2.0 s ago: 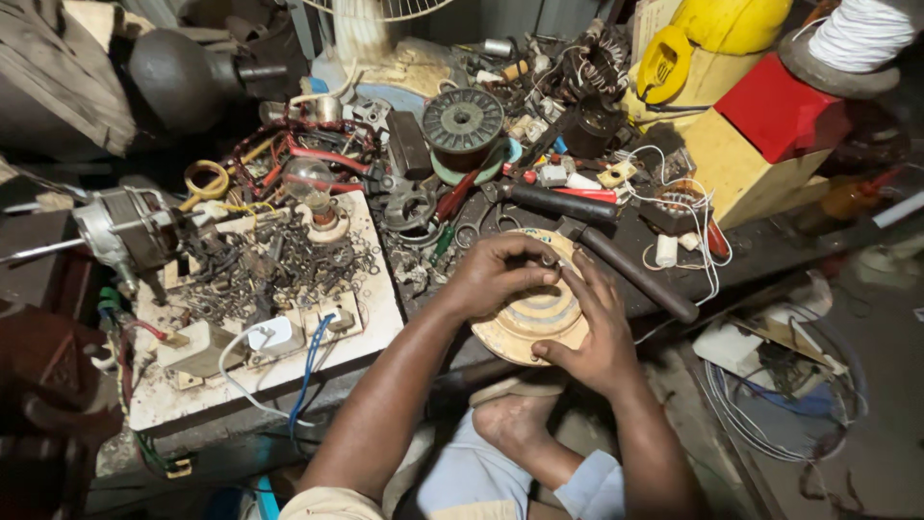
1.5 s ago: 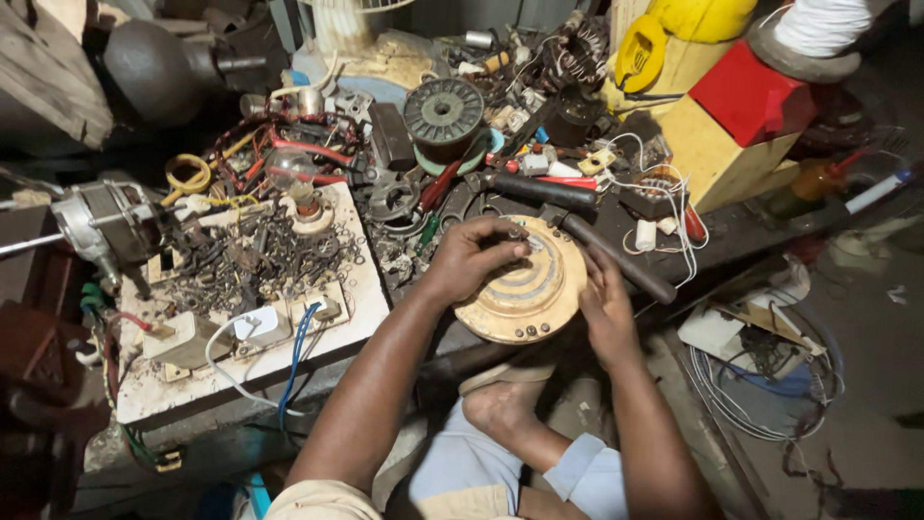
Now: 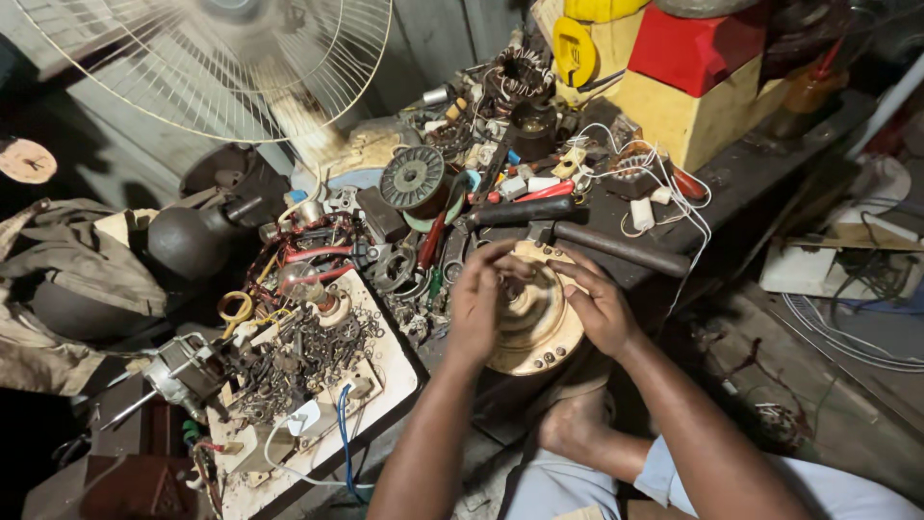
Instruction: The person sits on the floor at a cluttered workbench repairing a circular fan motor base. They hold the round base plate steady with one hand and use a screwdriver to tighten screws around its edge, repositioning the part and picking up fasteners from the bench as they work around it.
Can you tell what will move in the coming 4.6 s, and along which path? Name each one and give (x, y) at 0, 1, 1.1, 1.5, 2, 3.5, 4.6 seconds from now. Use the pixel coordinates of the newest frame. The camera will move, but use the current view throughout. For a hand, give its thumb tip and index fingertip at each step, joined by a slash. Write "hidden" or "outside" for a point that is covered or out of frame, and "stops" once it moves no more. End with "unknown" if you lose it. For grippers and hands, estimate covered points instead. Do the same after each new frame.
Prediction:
left hand: (490, 269)/(511, 248) (458, 234)/(527, 261) (459, 253)/(512, 254) (460, 223)/(539, 262) (468, 236)/(518, 285) (478, 243)/(537, 268) (492, 231)/(524, 292)

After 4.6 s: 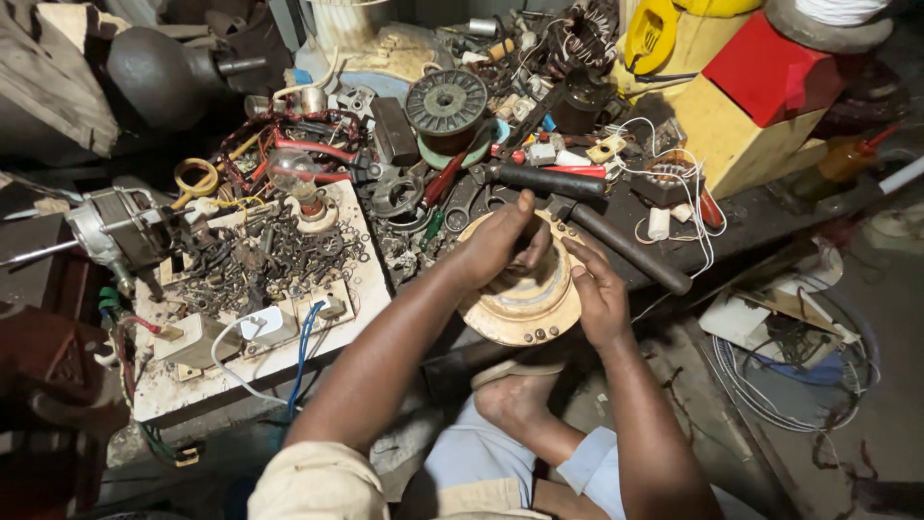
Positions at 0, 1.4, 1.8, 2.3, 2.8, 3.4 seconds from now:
left hand: (532, 187)/(531, 261) (513, 193)/(547, 257) (517, 200)/(554, 253) (537, 238)/(551, 226) (533, 209)/(563, 238) (513, 197)/(549, 259)

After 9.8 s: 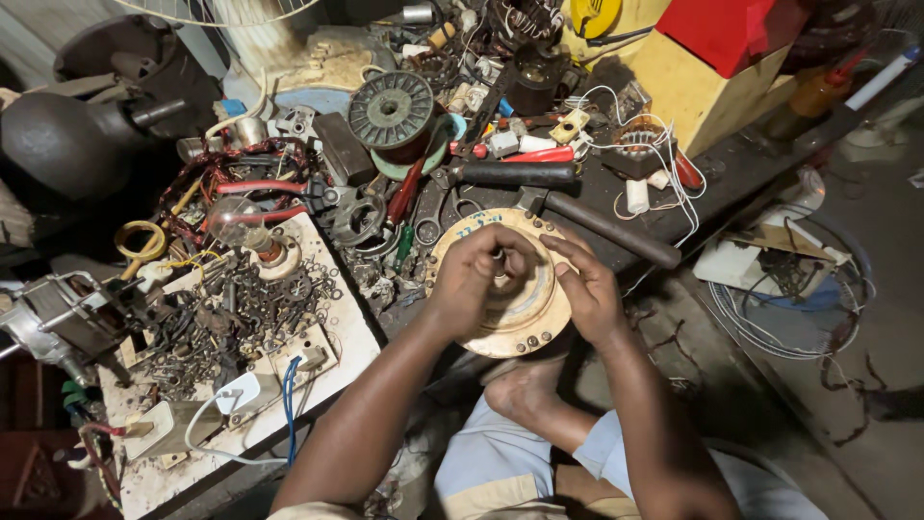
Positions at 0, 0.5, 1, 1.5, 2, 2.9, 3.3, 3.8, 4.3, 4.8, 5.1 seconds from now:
left hand: (489, 255)/(526, 253) (523, 271)/(499, 245) (517, 270)/(495, 250) (518, 264)/(500, 251) (498, 259)/(498, 215) (429, 213)/(420, 190) (506, 268)/(522, 230) (487, 272)/(541, 247) (456, 252)/(538, 259) (457, 252)/(532, 249) (459, 254)/(531, 249)

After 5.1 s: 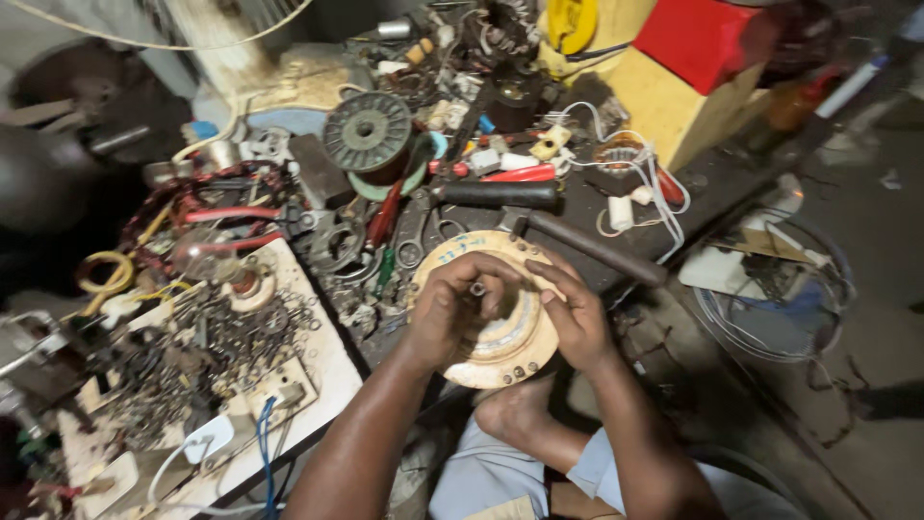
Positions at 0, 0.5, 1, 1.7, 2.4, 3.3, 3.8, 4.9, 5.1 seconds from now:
left hand: (437, 291)/(513, 278) (441, 293)/(513, 273) (440, 297)/(512, 275) (440, 300)/(509, 277) (446, 299)/(511, 277) (462, 307)/(515, 268) (477, 317)/(518, 282) (453, 288)/(523, 283) (461, 289)/(525, 283)

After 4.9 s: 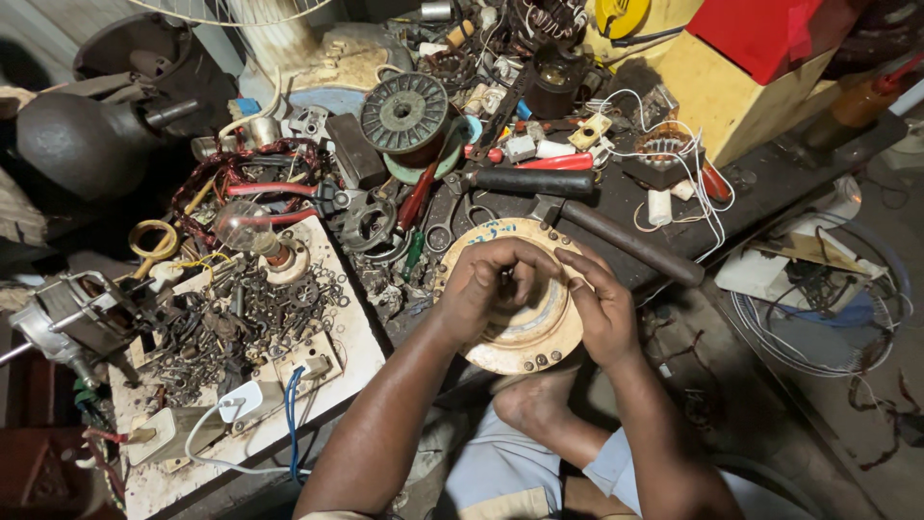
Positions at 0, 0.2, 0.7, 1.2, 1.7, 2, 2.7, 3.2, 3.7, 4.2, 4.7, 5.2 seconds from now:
left hand: (479, 272)/(552, 272) (488, 274)/(554, 272) (559, 314)/(569, 292) (576, 318)/(574, 303) (574, 308)/(577, 299) (570, 306)/(576, 298) (572, 300)/(578, 293) (573, 306)/(575, 297) (555, 302)/(565, 291) (554, 267)/(565, 268) (555, 255)/(573, 263) (553, 311)/(541, 254)
right hand: (576, 283)/(561, 257) (581, 283)/(565, 257) (581, 286)/(566, 258) (586, 289)/(578, 262) (582, 279)/(578, 265) (586, 277)/(580, 265) (589, 280)/(581, 273) (581, 285)/(572, 261) (579, 292)/(565, 266) (576, 280)/(556, 249) (582, 274)/(562, 247) (581, 276)/(563, 252)

